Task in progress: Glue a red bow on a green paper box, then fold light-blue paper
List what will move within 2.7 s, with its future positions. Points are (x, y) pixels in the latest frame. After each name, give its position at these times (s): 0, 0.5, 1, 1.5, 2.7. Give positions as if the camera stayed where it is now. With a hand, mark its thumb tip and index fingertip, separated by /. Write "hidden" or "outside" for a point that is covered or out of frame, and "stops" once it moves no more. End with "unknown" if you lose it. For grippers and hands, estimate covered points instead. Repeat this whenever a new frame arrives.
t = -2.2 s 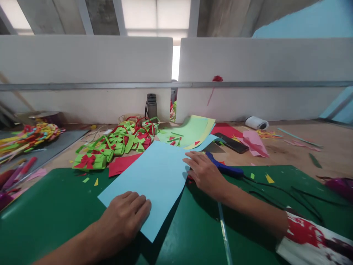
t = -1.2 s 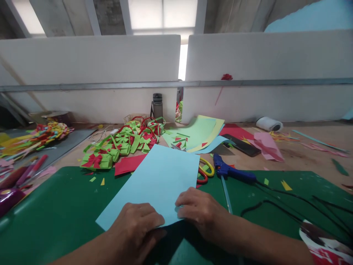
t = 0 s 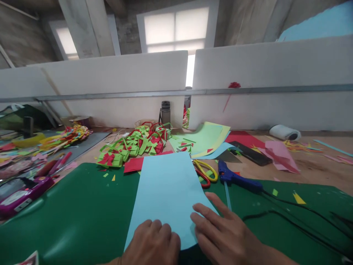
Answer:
light-blue paper sheet: (168, 197) (165, 191) (158, 199) (161, 204) (155, 197)
left hand: (164, 240)/(166, 248) (136, 207)/(142, 184) (138, 187)/(150, 182) (124, 214)/(143, 210) (151, 189)/(143, 197)
right hand: (207, 235)/(196, 242) (218, 197)/(212, 201) (211, 203)/(202, 213) (197, 227)/(189, 235) (199, 213)/(190, 185)

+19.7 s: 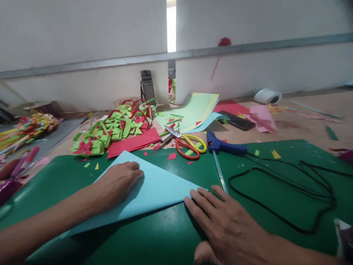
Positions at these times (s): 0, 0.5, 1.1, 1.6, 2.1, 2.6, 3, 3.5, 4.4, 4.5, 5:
light-blue paper sheet: (141, 194) (118, 187) (121, 191) (123, 190) (123, 183) (127, 187) (132, 187) (127, 178) (125, 181) (125, 182) (128, 176)
right hand: (185, 249)/(186, 202) (172, 238)/(173, 193) outside/(161, 214) (204, 237)/(206, 194) (169, 192)/(157, 178) (177, 187)/(158, 176) (178, 184)/(158, 175) (181, 186)/(158, 175) (173, 189)/(159, 177) (174, 188)/(161, 178) (169, 200)/(176, 197)

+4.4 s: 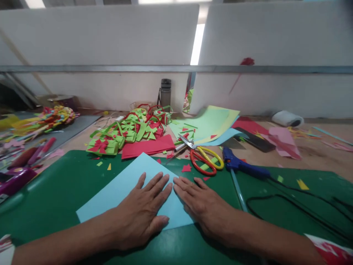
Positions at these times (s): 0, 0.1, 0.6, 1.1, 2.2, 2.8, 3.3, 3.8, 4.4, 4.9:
light-blue paper sheet: (138, 188) (138, 189) (143, 184) (144, 185) (148, 185) (156, 183) (158, 192) (154, 190) (162, 193) (167, 198)
left hand: (169, 222)/(175, 188) (167, 220)/(174, 189) (177, 226)/(179, 222) (178, 232)/(182, 228) (177, 230)/(183, 231) (180, 232)/(188, 233) (137, 233)/(143, 236) (113, 236)/(119, 244) (126, 239)/(136, 234) (133, 240)/(130, 248)
right hand: (188, 206)/(172, 189) (189, 206)/(174, 191) (185, 218)/(192, 216) (199, 218)/(210, 213) (245, 202)/(240, 197) (206, 212)/(209, 212) (205, 208)/(212, 210) (205, 207)/(213, 211) (205, 188)/(206, 187) (206, 199)/(213, 195)

